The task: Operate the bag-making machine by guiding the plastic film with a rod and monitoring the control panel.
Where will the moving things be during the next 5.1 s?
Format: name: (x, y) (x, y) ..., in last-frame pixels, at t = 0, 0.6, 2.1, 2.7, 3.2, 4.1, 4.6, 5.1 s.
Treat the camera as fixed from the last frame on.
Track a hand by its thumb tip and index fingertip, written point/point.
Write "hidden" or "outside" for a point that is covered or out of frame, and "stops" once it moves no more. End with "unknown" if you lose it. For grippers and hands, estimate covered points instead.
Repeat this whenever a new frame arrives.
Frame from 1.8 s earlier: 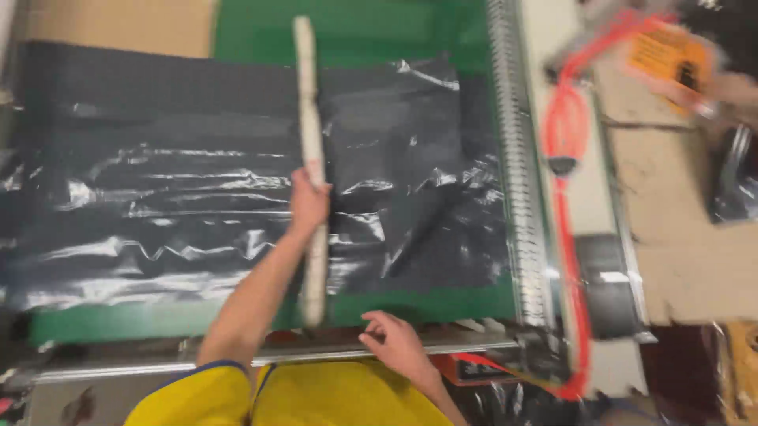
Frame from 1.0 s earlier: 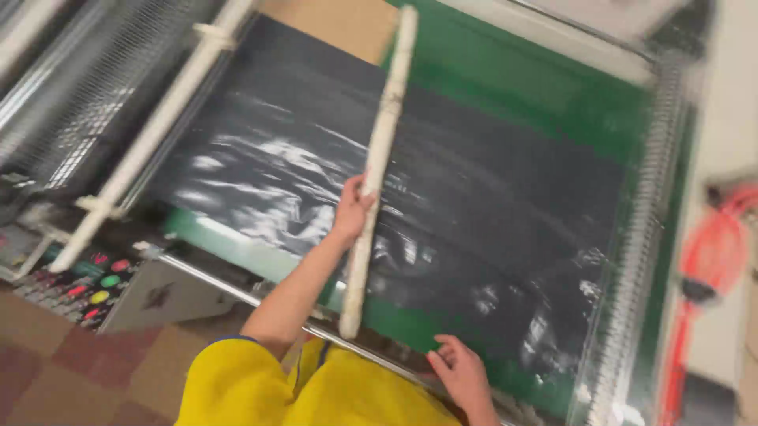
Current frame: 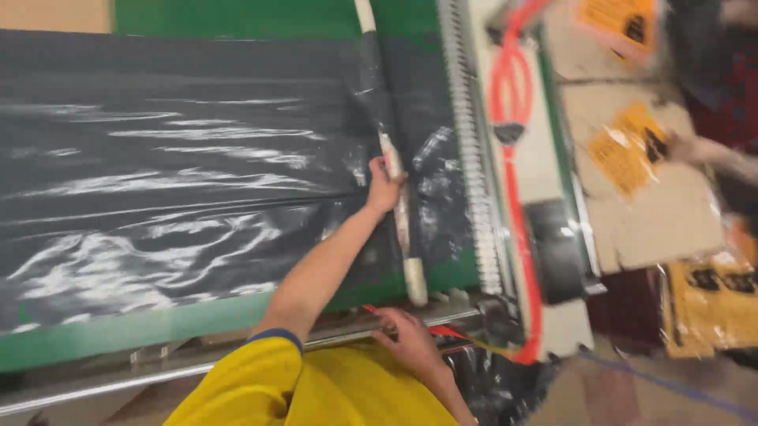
long white wrapped rod: (390, 154) (193, 172) (310, 163) outside (272, 186) (39, 255) outside (399, 161)
black plastic film sheet: (201, 178) (191, 200) (191, 200) (191, 200) (80, 205) (206, 183) (224, 187) (217, 184)
left hand: (377, 166)/(381, 158) (200, 178)/(178, 162) (311, 182)/(296, 163) outside (271, 185)/(258, 167) (52, 254)/(17, 245) outside (400, 174)/(386, 153)
right hand: (375, 333)/(373, 313) (401, 273)/(412, 251) (392, 302)/(394, 292) (181, 385)/(185, 362) (329, 358)/(329, 336) (416, 198)/(427, 199) (480, 236)/(485, 252) (389, 310)/(393, 305)

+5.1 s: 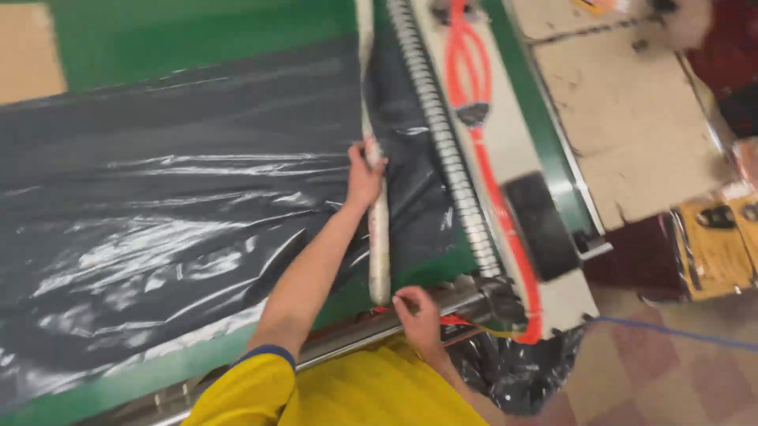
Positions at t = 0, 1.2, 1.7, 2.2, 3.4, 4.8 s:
long white wrapped rod: (373, 148) (1, 290) (378, 150) (209, 187) (346, 147) outside
black plastic film sheet: (195, 213) (187, 209) (166, 217) (168, 216) (150, 227) (90, 304)
left hand: (377, 161)/(359, 143) (33, 298)/outside (383, 153)/(367, 142) (223, 202)/(198, 183) (353, 160)/(337, 144) outside
right hand: (395, 297)/(397, 292) (459, 253)/(452, 257) (415, 285)/(419, 287) (366, 256)/(369, 231) (354, 308)/(354, 303) (314, 322)/(317, 300)

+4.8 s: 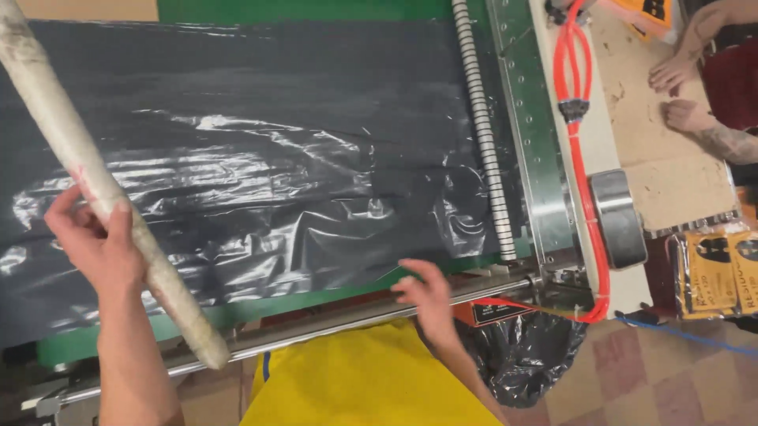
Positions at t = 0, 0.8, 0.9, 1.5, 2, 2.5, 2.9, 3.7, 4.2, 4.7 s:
long white wrapped rod: (95, 183) (274, 199) (253, 202) (149, 209) outside (438, 128) (421, 119) (128, 184) (33, 232) (224, 185)
black plastic film sheet: (243, 166) (243, 166) (243, 166) (243, 166) (243, 166) (239, 172) (268, 162) stops
left hand: (121, 205)/(82, 191) (288, 223)/(255, 208) (269, 229)/(235, 212) (182, 235)/(140, 224) (30, 219)/outside (450, 130)/(427, 130) (446, 156)/(413, 137) (159, 309)/(150, 309) (161, 320)/(145, 328) (168, 322)/(161, 318)
right hand: (404, 282)/(406, 264) (450, 176)/(450, 163) (437, 179)/(439, 166) (323, 302)/(320, 282) (369, 293)/(364, 274) (434, 266)/(429, 251) (448, 208)/(465, 184) (115, 182)/(118, 173) (31, 250)/(33, 223) (220, 197)/(222, 187)

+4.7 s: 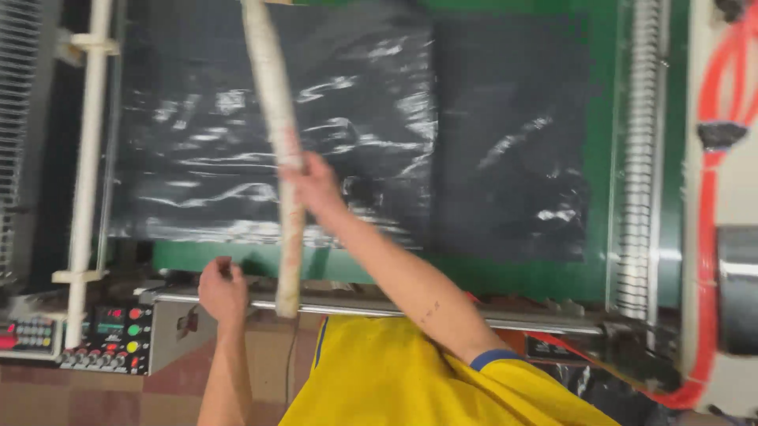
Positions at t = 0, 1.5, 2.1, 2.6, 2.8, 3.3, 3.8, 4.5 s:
long white wrapped rod: (290, 156) (210, 151) (564, 150) (421, 153) (418, 140) (291, 133) (559, 172) outside
black plastic film sheet: (320, 130) (320, 130) (312, 135) (310, 164) (310, 164) (310, 164) (350, 162) (447, 24)
left hand: (232, 265)/(228, 260) (252, 254)/(252, 246) (335, 249)/(339, 235) (443, 273)/(453, 258) (389, 262)/(393, 243) (275, 261)/(271, 258) (337, 258)/(332, 237) (461, 176)/(428, 177)
right hand: (283, 166)/(289, 158) (205, 155)/(209, 142) (546, 162)/(565, 154) (424, 188)/(436, 153) (414, 173)/(405, 143) (298, 147)/(291, 138) (550, 180)/(552, 181) outside

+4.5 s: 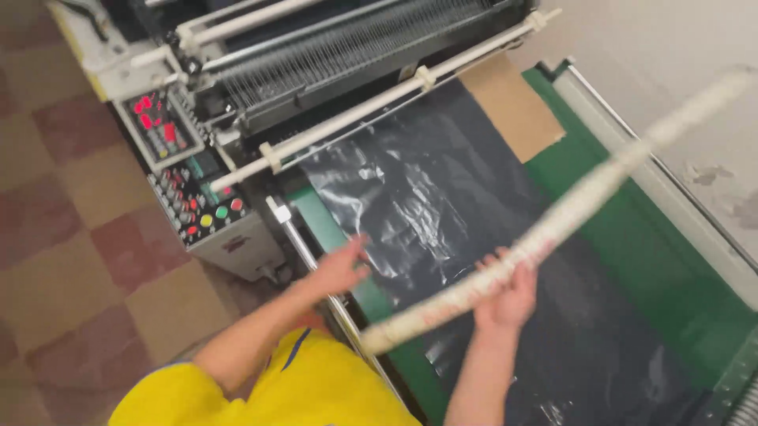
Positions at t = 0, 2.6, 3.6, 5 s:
long white wrapped rod: (527, 252) (360, 379) (453, 9) (440, 13)
black plastic film sheet: (497, 260) (402, 185) (405, 191) (393, 179)
left hand: (364, 270)/(367, 242) (386, 80)/(405, 69) (443, 21)/(444, 1) (426, 30)/(432, 21)
right hand: (518, 266)/(517, 254) (347, 357)/(352, 374) (263, 167)/(276, 174) (336, 311)/(328, 322)

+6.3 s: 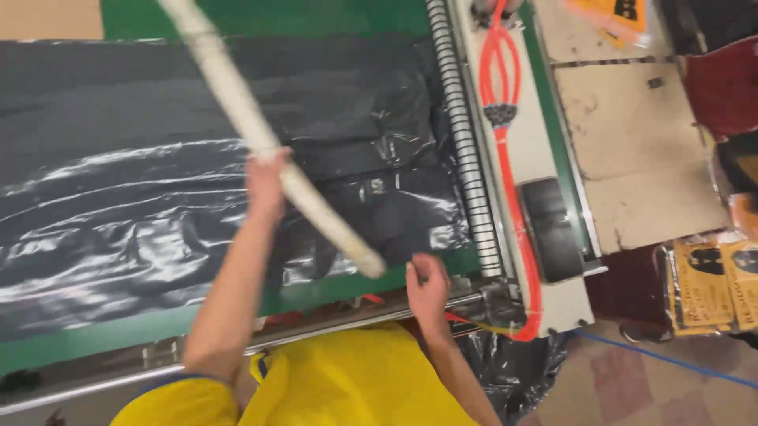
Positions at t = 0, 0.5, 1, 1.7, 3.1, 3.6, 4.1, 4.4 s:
long white wrapped rod: (263, 142) outside (154, 191) (263, 169) (364, 152) outside outside (194, 148)
black plastic film sheet: (213, 172) (209, 176) (112, 185) (215, 187) stops
left hand: (285, 151)/(273, 152) outside (141, 204)/(153, 199) (277, 195)/(261, 189) (368, 176)/(353, 176) outside outside (210, 169)/(185, 170)
right hand: (406, 265)/(411, 254) (393, 252)/(410, 232) (390, 298)/(394, 284) (392, 275)/(400, 252) (364, 329)/(367, 305) (287, 308)/(280, 283) (319, 328)/(317, 303) (350, 336)/(353, 322)

